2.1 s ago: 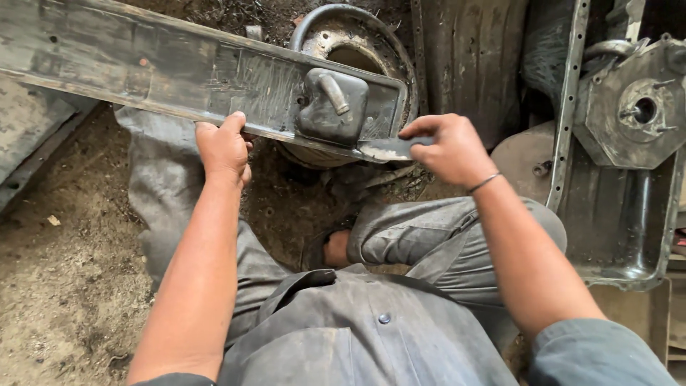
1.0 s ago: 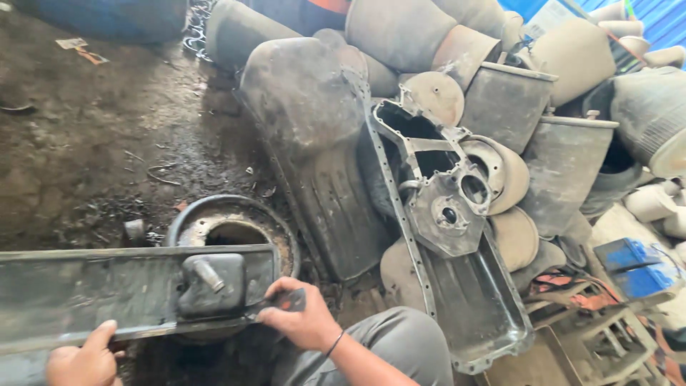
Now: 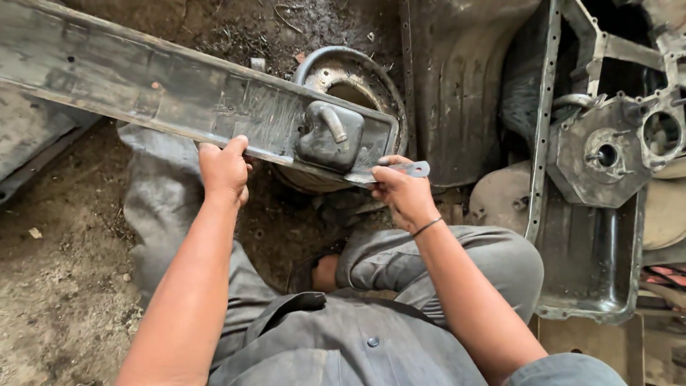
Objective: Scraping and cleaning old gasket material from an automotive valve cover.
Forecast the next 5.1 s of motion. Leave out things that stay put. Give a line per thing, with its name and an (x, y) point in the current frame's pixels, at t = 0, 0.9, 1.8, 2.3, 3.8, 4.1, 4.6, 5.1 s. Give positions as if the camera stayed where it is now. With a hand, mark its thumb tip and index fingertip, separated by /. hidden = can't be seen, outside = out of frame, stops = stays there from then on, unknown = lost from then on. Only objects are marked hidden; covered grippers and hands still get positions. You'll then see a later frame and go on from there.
long metal valve cover: (193, 96) (197, 98) (199, 99) (200, 104) (225, 99) (224, 100) (220, 99) (207, 104)
flat metal scraper blade: (388, 173) (400, 172) (395, 168) (398, 168) (405, 144) (399, 162) (394, 157) (419, 162)
right hand: (379, 171)/(384, 162) (388, 171)/(392, 160) (381, 168)/(385, 158) (388, 167)/(392, 158) (387, 144)/(400, 144) (379, 162)/(392, 161) (379, 157)/(391, 154) (405, 165)/(409, 149)

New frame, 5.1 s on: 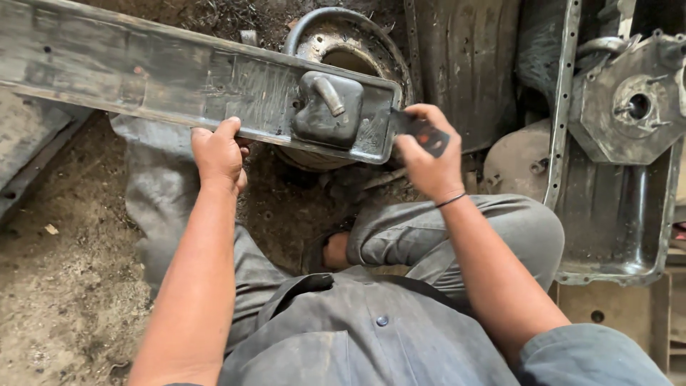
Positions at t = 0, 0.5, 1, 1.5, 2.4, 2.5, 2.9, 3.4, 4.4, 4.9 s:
long metal valve cover: (193, 84) (193, 83) (189, 80) (194, 77) (162, 31) outside outside outside (429, 10) (429, 10)
flat metal scraper blade: (419, 131) (428, 111) (455, 106) hidden hidden hidden hidden hidden (450, 161) (553, 130)
dark dirty rag: (348, 184) (348, 184) (348, 184) (348, 184) hidden hidden hidden (392, 169) (440, 221) (371, 198)
left hand: (234, 116)/(225, 123) (234, 117)/(223, 122) (234, 117)/(225, 125) (228, 115)/(216, 117) (225, 106)/(214, 99) (237, 97)/(227, 88) (295, 45)/(295, 43) (295, 19)/(285, 9) (398, 160)/(412, 164) (334, 153)/(339, 166)
right hand: (404, 134)/(408, 117) (415, 119)/(412, 95) (431, 119)/(424, 101) (439, 123)/(438, 127) (378, 157)/(371, 161) (381, 161)/(373, 165) (378, 176)/(370, 180) (407, 162)/(399, 166) (440, 163)/(420, 145) (540, 123)/(533, 111)

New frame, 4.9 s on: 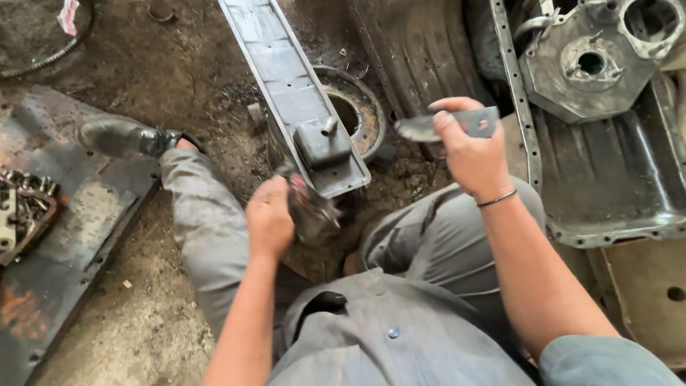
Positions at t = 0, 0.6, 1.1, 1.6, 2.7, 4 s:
long metal valve cover: (287, 86) (287, 86) (287, 86) (284, 100) (285, 97) (258, 112)
flat metal scraper blade: (448, 125) (388, 207) (347, 216) (360, 186) (370, 155) (321, 143)
dark dirty rag: (311, 209) (360, 189) (332, 184) (316, 204) (313, 206) (263, 213)
left hand: (280, 180)/(293, 189) (349, 169)/(360, 168) (326, 178)/(328, 178) (295, 171)/(289, 174) (295, 170)/(295, 165) (252, 161)/(257, 169)
right hand: (432, 122)/(427, 114) (405, 209)/(390, 187) (357, 235)/(345, 198) (360, 196)/(363, 170) (367, 167)/(377, 153) (322, 150)/(329, 149)

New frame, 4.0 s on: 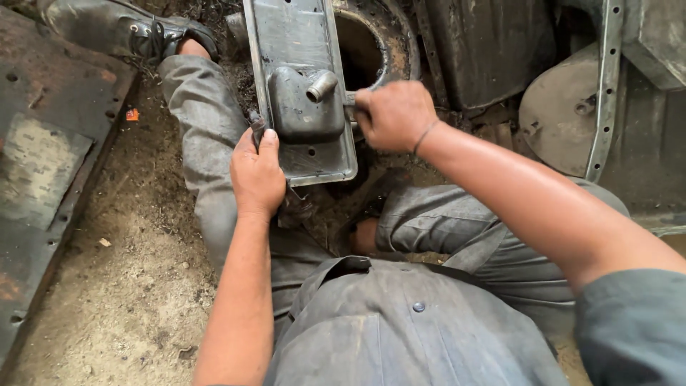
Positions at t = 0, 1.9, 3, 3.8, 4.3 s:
long metal valve cover: (298, 75) (315, 52) (303, 59) (303, 64) (304, 67)
flat metal scraper blade: (355, 100) hidden (368, 123) (368, 117) (388, 109)
left hand: (269, 130)/(274, 139) (275, 106)/(283, 85) (281, 135)/(288, 130) (281, 136)/(288, 131) (291, 142)/(292, 131)
right hand: (357, 110)/(365, 108) (384, 146)/(386, 144) (376, 135)/(384, 133) (380, 119)/(388, 117) (392, 103)/(401, 91)

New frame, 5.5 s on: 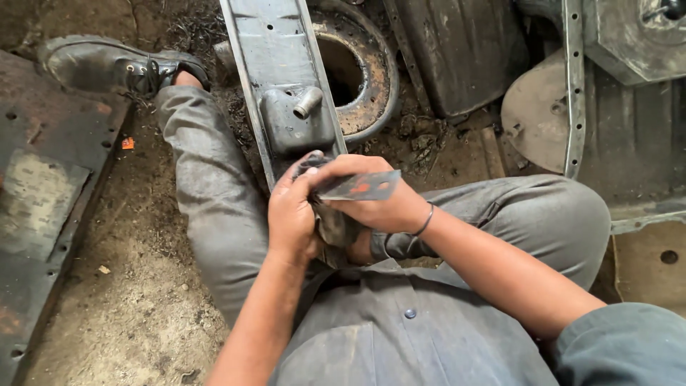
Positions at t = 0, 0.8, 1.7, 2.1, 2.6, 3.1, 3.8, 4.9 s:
long metal valve cover: (281, 73) (277, 99) (273, 97) (272, 100) (274, 101) stops
flat metal scraper blade: (359, 188) (351, 42) (338, 38) (341, 42) (344, 48) (350, 63) (366, 61) (348, 71)
dark dirty rag: (334, 223) (309, 212) (303, 216) (301, 217) (304, 216) stops
left hand: (308, 171)/(317, 154) (273, 182)/(269, 179) (271, 180)/(273, 180) (270, 180)/(273, 178) (271, 179)/(273, 176) (272, 178)/(272, 175) (271, 178)/(275, 177) (270, 172)/(273, 171)
right hand: (326, 201)/(315, 181) (331, 80)/(333, 67) (324, 76)/(326, 71) (325, 80)/(323, 78) (331, 90)/(336, 91) (336, 108)/(334, 103) (341, 96)/(338, 96) (335, 108)/(331, 100)

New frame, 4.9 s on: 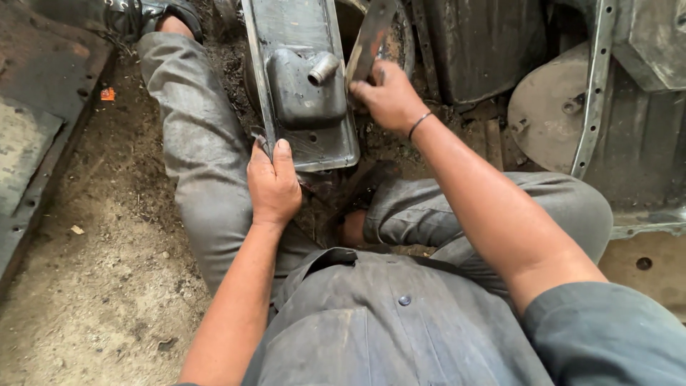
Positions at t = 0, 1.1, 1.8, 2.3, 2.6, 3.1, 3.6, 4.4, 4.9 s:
flat metal scraper blade: (371, 41) (382, 45) (374, 76) (395, 71) (387, 60) (384, 73) (382, 70) (381, 94) (386, 69)
right hand: (352, 80)/(349, 71) (358, 88)/(354, 81) (355, 115)/(353, 108) (366, 107)/(366, 110) (362, 99)/(367, 97) (360, 117)/(356, 108) (359, 117)/(356, 113) (366, 131)/(363, 124) (363, 111)/(357, 101)

